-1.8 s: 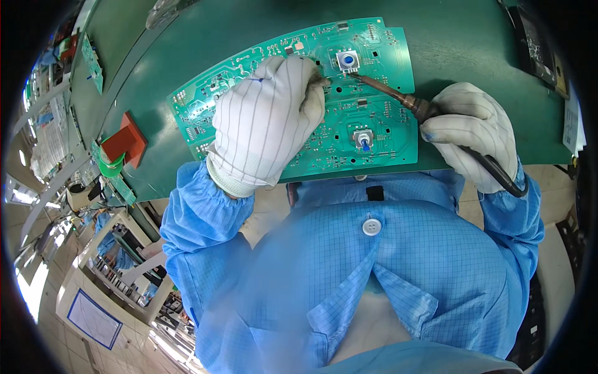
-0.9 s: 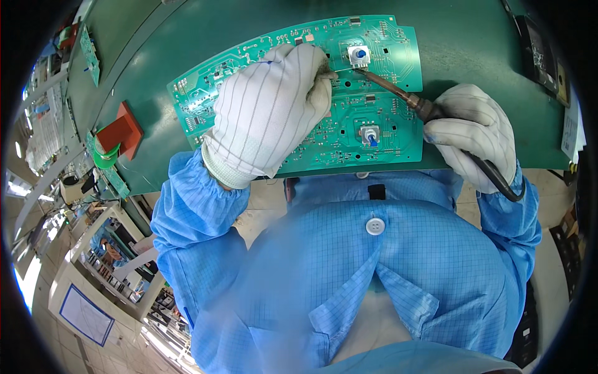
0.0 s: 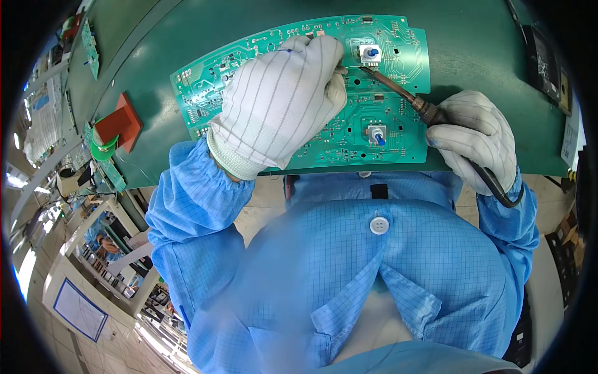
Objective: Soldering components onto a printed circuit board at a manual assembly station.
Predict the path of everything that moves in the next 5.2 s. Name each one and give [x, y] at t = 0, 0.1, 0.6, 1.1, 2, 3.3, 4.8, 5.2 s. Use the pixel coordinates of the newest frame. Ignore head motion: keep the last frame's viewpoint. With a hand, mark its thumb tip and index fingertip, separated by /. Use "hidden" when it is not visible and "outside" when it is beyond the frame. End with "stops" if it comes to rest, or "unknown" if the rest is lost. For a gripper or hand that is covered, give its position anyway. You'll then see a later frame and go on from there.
soldering iron with black handle: [439, 119] [441, 119] [449, 120] [461, 126] [488, 114] [474, 108] [462, 154] [459, 156]
thin solder wire: [349, 68] [352, 67] [357, 68] [369, 70] [388, 76] [355, 170] [419, 81] [421, 90]
left hand: [331, 69]/[317, 65] [332, 70]/[319, 66] [336, 70]/[325, 65] [333, 73]/[338, 64] [371, 76]/[359, 68] [337, 173]/[341, 166] [394, 64]/[386, 54] [397, 75]/[399, 65]
right hand: [435, 140]/[427, 129] [437, 141]/[431, 130] [444, 142]/[439, 132] [459, 154]/[460, 136] [500, 129]/[492, 103] [471, 127]/[471, 114] [447, 155]/[464, 151] [449, 155]/[464, 152]

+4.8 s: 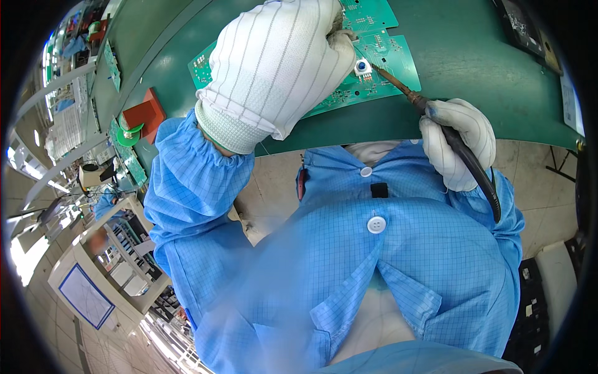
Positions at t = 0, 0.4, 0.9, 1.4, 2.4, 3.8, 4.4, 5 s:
soldering iron with black handle: [434, 114] [430, 116] [419, 124] [408, 120] [418, 124] [343, 155] [340, 154] [333, 148]
thin solder wire: [357, 45] [360, 51] [350, 62] [339, 50] [341, 42] [313, 90] [313, 88] [319, 54]
left hand: [334, 37]/[322, 29] [339, 44]/[332, 35] [336, 58]/[323, 50] [331, 68]/[298, 58] [321, 75]/[309, 64] [295, 89]/[285, 90] [299, 91]/[288, 89] [300, 71]/[298, 63]
right hand: [421, 120]/[432, 108] [423, 119]/[432, 109] [408, 129]/[419, 119] [399, 124]/[405, 115] [411, 128]/[416, 122] [337, 145]/[327, 138] [335, 142]/[323, 137] [336, 146]/[320, 142]

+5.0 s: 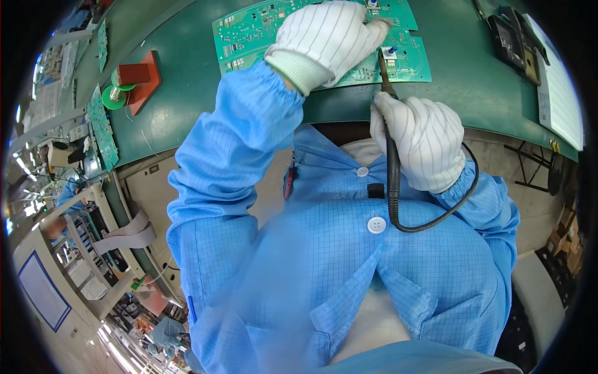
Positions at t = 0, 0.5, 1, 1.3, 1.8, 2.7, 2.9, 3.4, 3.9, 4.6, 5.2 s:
soldering iron with black handle: [390, 108] [390, 105] [474, 92] [473, 91] [464, 90] [450, 95] [447, 94] [443, 97] [444, 95] [438, 97] [433, 98]
thin solder wire: [392, 25] [413, 42] [410, 47] [387, 25] [359, 69] [360, 70] [359, 70] [353, 68] [359, 67] stops
left hand: [372, 34]/[369, 28] [396, 59]/[369, 36] [394, 60]/[344, 42] [370, 43]/[358, 34] [341, 75]/[333, 74] [342, 69]/[335, 64] [341, 66]/[333, 63] [336, 63]/[333, 56] [338, 65]/[337, 59] [345, 72]/[338, 65] [346, 71]/[338, 63]
right hand: [387, 109]/[383, 96] [388, 108]/[386, 97] [467, 93]/[471, 84] [472, 94]/[473, 82] [464, 95]/[465, 82] [454, 113]/[456, 103] [451, 112]/[450, 100] [441, 118]/[444, 103] [445, 118]/[442, 101] [440, 122]/[436, 104] [438, 125]/[429, 105]

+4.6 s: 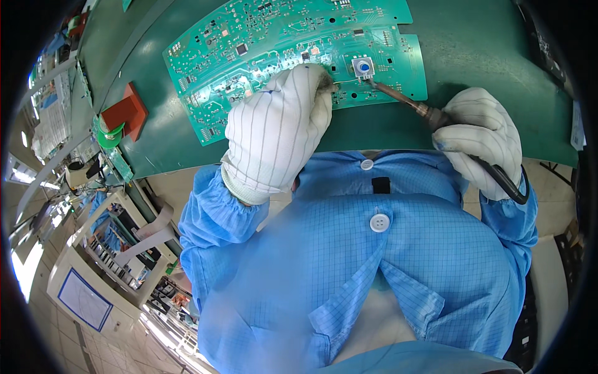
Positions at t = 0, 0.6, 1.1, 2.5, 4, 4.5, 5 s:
soldering iron with black handle: [443, 122] [433, 124] [434, 127] hidden [541, 77] [532, 99] [328, 112]
thin solder wire: [343, 82] [342, 82] [344, 80] [398, 91] hidden hidden hidden
green circuit board panel with blue knobs: [292, 51] [292, 51] [292, 51] [292, 51] [292, 51] [354, 39] [345, 44]
left hand: [325, 90]/[314, 83] [325, 89]/[313, 80] [316, 87]/[312, 79] [365, 86]/[363, 82] [196, 22]/[195, 20] [208, 23]/[197, 28] [217, 20]/[204, 24]
right hand: [443, 153]/[437, 134] [440, 155]/[429, 135] [440, 154]/[434, 136] [553, 105]/[557, 94] [531, 89]/[531, 70] [519, 96]/[519, 76] [365, 105]/[348, 87]

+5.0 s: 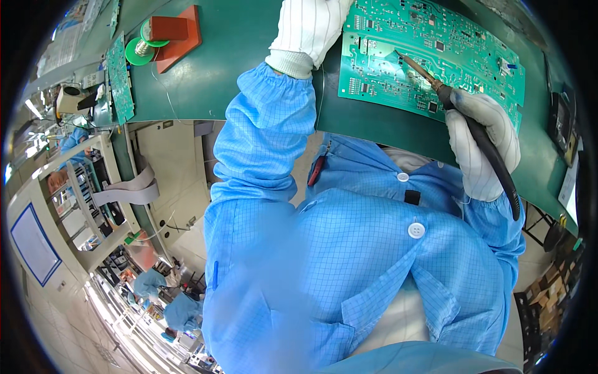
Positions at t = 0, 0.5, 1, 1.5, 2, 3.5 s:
soldering iron with black handle: [454, 105] [476, 103] [553, 147] hidden hidden hidden
green circuit board panel with blue knobs: [437, 67] [443, 60] [457, 68] [453, 69] [465, 85] [461, 114]
left hand: outside outside [352, 2]/outside [331, 2]/outside [334, 14]/[310, 5] [329, 11]/outside
right hand: [450, 115]/[455, 97] [474, 121]/[480, 103] [562, 167]/[559, 139] unknown

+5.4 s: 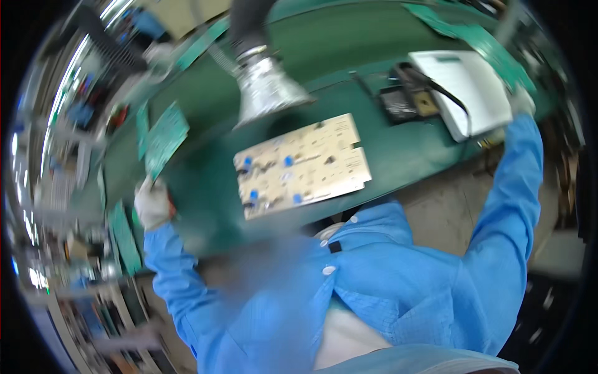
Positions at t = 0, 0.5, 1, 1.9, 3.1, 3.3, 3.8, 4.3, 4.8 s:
soldering iron with black handle: [425, 82] [425, 82] [425, 82] [425, 82] [425, 82] [425, 82] [425, 82] [354, 166] [354, 165]
thin solder wire: hidden hidden hidden hidden [231, 161] [247, 159] [283, 156] [296, 159] [296, 157]
green circuit board panel with blue knobs: [301, 166] [301, 166] [301, 166] [301, 166] [322, 171] [317, 171] stops
green circuit board panel: [166, 138] [185, 185] [179, 201] [143, 227] stops
green circuit board panel: [495, 56] [497, 70] [498, 88] stops
left hand: [150, 176]/[155, 169] [173, 232]/[170, 226] [159, 263]/[153, 255] [134, 259]/[129, 269] [261, 175]/[244, 177] [259, 171]/[245, 172] [279, 164]/[271, 157] [294, 167]/[281, 171] [289, 164]/[277, 167]

